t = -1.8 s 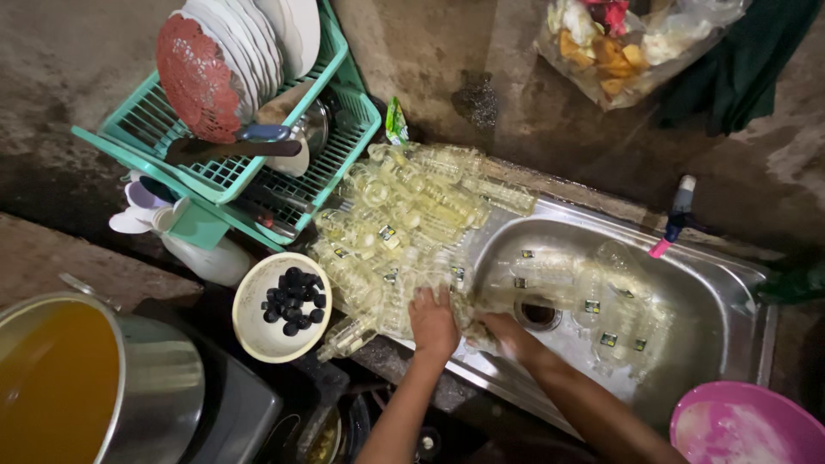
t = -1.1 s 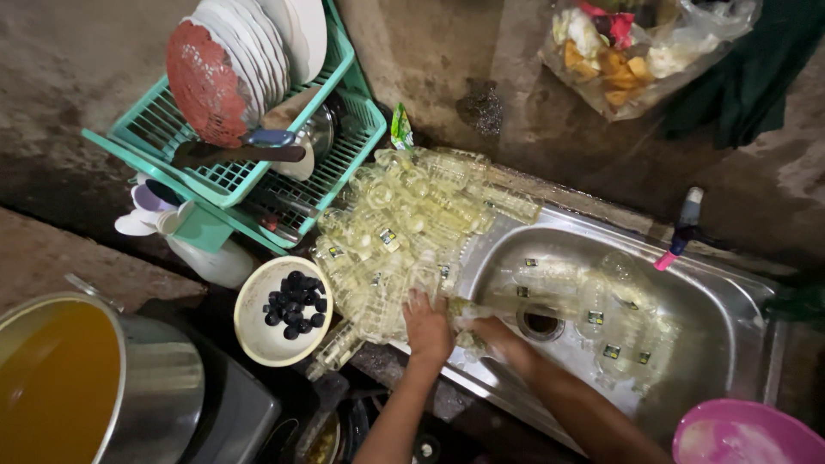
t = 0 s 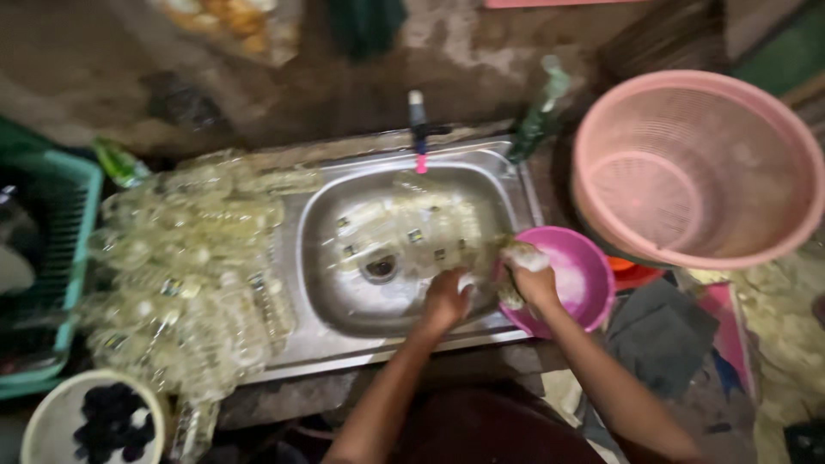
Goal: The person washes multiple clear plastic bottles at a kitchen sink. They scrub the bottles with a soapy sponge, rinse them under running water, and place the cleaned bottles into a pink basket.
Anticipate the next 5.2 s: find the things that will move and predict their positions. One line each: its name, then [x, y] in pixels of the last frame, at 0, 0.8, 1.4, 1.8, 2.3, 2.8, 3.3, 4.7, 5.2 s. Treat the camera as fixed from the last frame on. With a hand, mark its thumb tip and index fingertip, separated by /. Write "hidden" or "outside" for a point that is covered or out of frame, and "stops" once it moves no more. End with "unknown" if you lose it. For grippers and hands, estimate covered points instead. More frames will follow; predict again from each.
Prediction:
soapy yellow-green sponge: [514, 264] [536, 286] [555, 284] [559, 283] [464, 261] [410, 259] [400, 188] [404, 215] [404, 200]
clear plastic bottle: [465, 238] [465, 238] [465, 238] [458, 253] [417, 258] [375, 252] [421, 277] [376, 244] [379, 235]
left hand: [471, 287]/[465, 269] [446, 279]/[456, 267] [443, 279]/[451, 265] [454, 278]/[460, 270] [394, 194]/[415, 205] [362, 210]/[349, 215] [426, 267]/[414, 225] [364, 226]/[342, 202] [351, 229]/[380, 215]
right hand: [506, 254]/[507, 247] [521, 309]/[547, 281] [541, 294]/[553, 278] [547, 288]/[554, 271] [450, 266]/[450, 240] [383, 270]/[387, 248] [376, 199]/[379, 181] [392, 218]/[385, 204] [385, 193]/[382, 191]

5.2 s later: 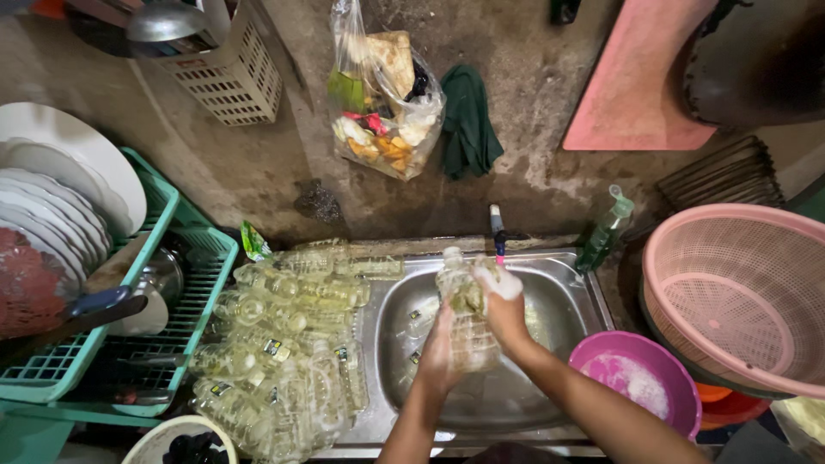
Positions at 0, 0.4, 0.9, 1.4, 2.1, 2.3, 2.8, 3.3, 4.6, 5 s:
soapy yellow-green sponge: [490, 285] [479, 277] [491, 265] [503, 263] [463, 307] [448, 317] [494, 288] [440, 368] [458, 361] [539, 339]
clear plastic bottle: [465, 313] [470, 322] [482, 314] [480, 335] [442, 321] [435, 311] [467, 311] [364, 318] [267, 323] [267, 323]
left hand: [445, 303]/[469, 295] [445, 311]/[477, 317] [497, 349]/[469, 301] [493, 341]/[480, 298] [453, 311]/[460, 306] [453, 315]/[453, 299] [474, 327]/[453, 300] [378, 320]/[351, 315] [326, 327]/[281, 320] [486, 357]/[482, 340]
right hand: [475, 277]/[471, 275] [458, 285]/[468, 253] [475, 270]/[478, 246] [483, 262]/[481, 251] [453, 296]/[458, 278] [434, 322]/[435, 301] [487, 282]/[477, 287] [430, 365]/[420, 359] [449, 341]/[444, 346] [539, 322]/[533, 321]

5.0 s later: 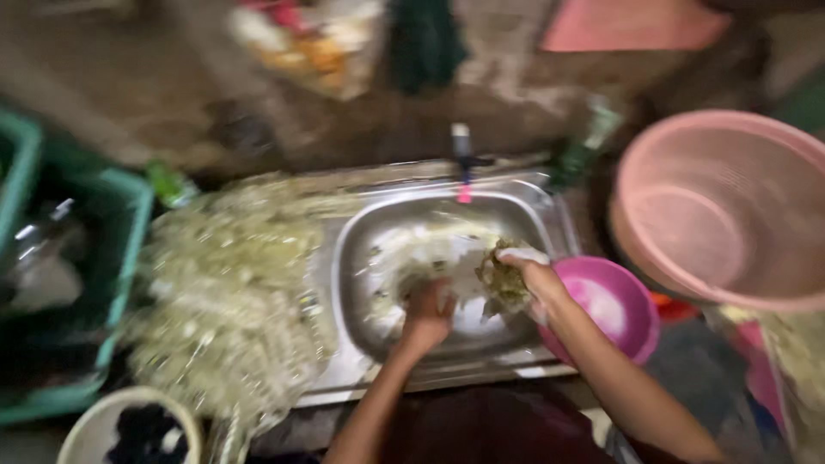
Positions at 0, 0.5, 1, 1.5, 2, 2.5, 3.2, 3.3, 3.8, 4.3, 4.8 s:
soapy yellow-green sponge: [505, 276] [562, 313] [577, 320] [587, 323] [522, 255] [471, 213] [475, 177] [468, 186] [473, 180] [454, 188] [455, 225]
clear plastic bottle: [491, 270] [491, 270] [491, 270] [495, 282] [510, 282] [467, 274] [462, 270] [461, 271] [453, 256] [440, 272] [427, 261]
left hand: [451, 298]/[446, 281] [538, 345]/[528, 309] [498, 300]/[505, 288] [493, 299]/[506, 275] [512, 257]/[512, 244] [443, 246]/[437, 229] [479, 274]/[454, 224] [481, 286]/[463, 228] [454, 247]/[440, 219] [401, 236]/[463, 246] [410, 243]/[416, 221]
right hand: [505, 259]/[499, 258] [554, 326]/[570, 291] [566, 333]/[565, 310] [576, 331]/[577, 319] [518, 264]/[512, 256] [460, 221]/[467, 185] [459, 184]/[457, 159] [455, 194]/[451, 168] [471, 187]/[462, 184] [444, 188]/[433, 175] [450, 227]/[445, 217]

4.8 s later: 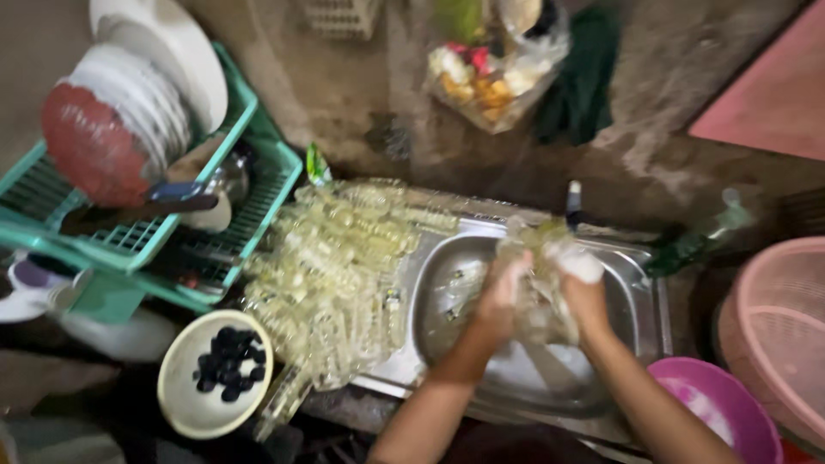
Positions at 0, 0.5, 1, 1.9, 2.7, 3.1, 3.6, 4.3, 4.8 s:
soapy yellow-green sponge: [562, 262] [527, 281] [499, 283] [396, 345] [423, 349] [448, 342] [548, 346] [559, 314] [562, 269]
clear plastic bottle: [528, 284] [495, 269] [456, 270] [321, 282] [331, 264] stops
clear plastic bottle: hidden hidden hidden hidden hidden [462, 311] [484, 319] [486, 313] [551, 300]
left hand: [523, 260]/[532, 244] [490, 260]/[494, 256] [455, 281]/[436, 274] [328, 321]/[296, 323] [321, 345]/[290, 347] [377, 332]/[357, 318] [484, 317]/[489, 325] [453, 295]/[454, 295] [518, 276]/[535, 270]
right hand: [558, 261]/[554, 252] [518, 281]/[520, 258] [497, 283]/[487, 276] [379, 336]/[377, 343] [412, 333]/[407, 353] [448, 323]/[433, 334] [566, 332]/[557, 326] [553, 302]/[544, 294] [550, 259]/[555, 244]

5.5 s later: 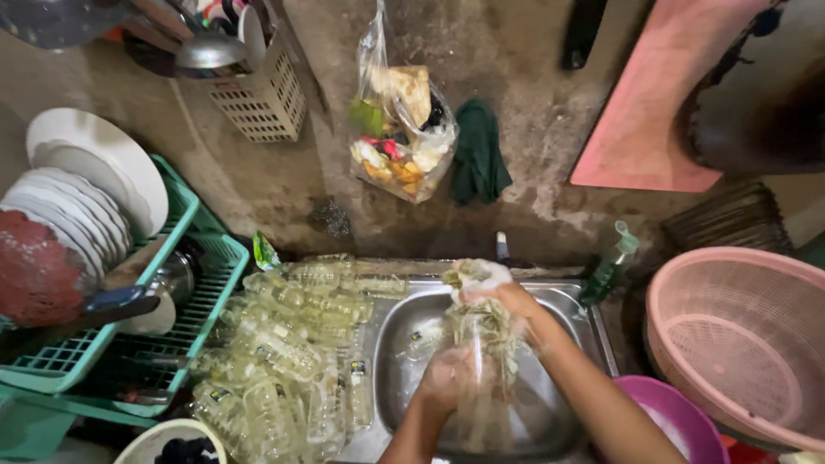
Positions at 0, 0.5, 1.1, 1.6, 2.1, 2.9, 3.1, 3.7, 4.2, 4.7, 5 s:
soapy yellow-green sponge: [476, 281] [485, 277] [451, 350] [483, 285] [463, 321] [442, 368] [434, 356] [414, 373] [336, 318] [380, 340] [395, 352]
clear plastic bottle: [481, 371] [469, 370] [442, 331] [471, 368] [440, 340] [434, 350] [416, 352] [388, 356] [344, 368] [360, 379] [361, 389]
left hand: [468, 343]/[490, 336] [470, 343]/[497, 331] [429, 303]/[448, 300] [466, 330]/[483, 315] [430, 305]/[448, 302] [427, 324]/[437, 316] [406, 331]/[416, 329] [382, 394]/[380, 382] [361, 384]/[372, 389] [381, 386]/[388, 387] [384, 390]/[388, 386]
right hand: [465, 288]/[458, 266] [465, 286]/[463, 261] [437, 356]/[438, 334] [464, 287]/[460, 275] [452, 326]/[440, 318] [418, 377]/[408, 365] [418, 362]/[414, 343] [398, 368]/[396, 372] [323, 332]/[333, 306] [370, 344]/[365, 339] [383, 355]/[377, 357]

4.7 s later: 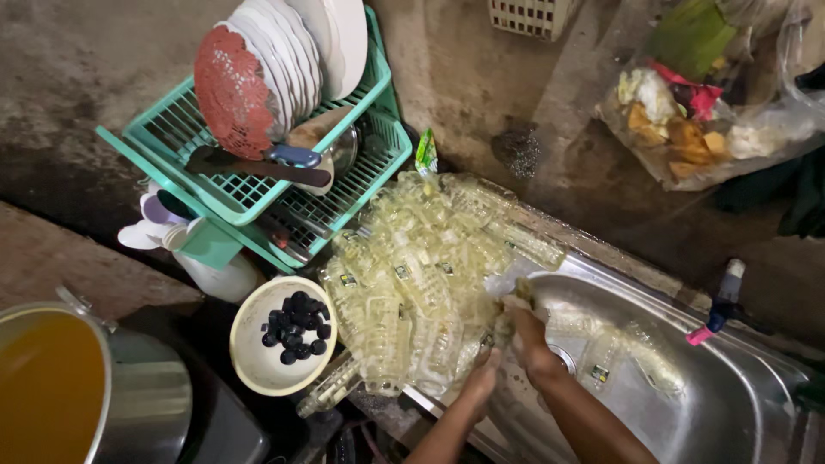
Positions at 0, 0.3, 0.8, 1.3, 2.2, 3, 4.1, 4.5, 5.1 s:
soapy yellow-green sponge: [518, 307] [523, 324] [515, 356] [599, 415] [499, 399] [515, 399] [530, 417] [537, 423] [668, 393]
clear plastic bottle: [476, 329] [472, 339] [467, 346] [476, 351] hidden hidden hidden hidden hidden
left hand: [495, 350]/[497, 350] [496, 354]/[497, 349] [493, 355]/[491, 353] [505, 382]/[502, 373] [424, 444]/[417, 420] [439, 436]/[425, 416] [457, 419]/[447, 396] [461, 420]/[451, 402] [478, 443]/[471, 429]
right hand: [506, 305]/[501, 296] [509, 319]/[501, 317] [513, 340]/[506, 342] [592, 395]/[581, 395] [489, 397]/[484, 399] [515, 386]/[508, 390] [524, 404]/[519, 412] [540, 409]/[530, 420] [653, 395]/[650, 394]

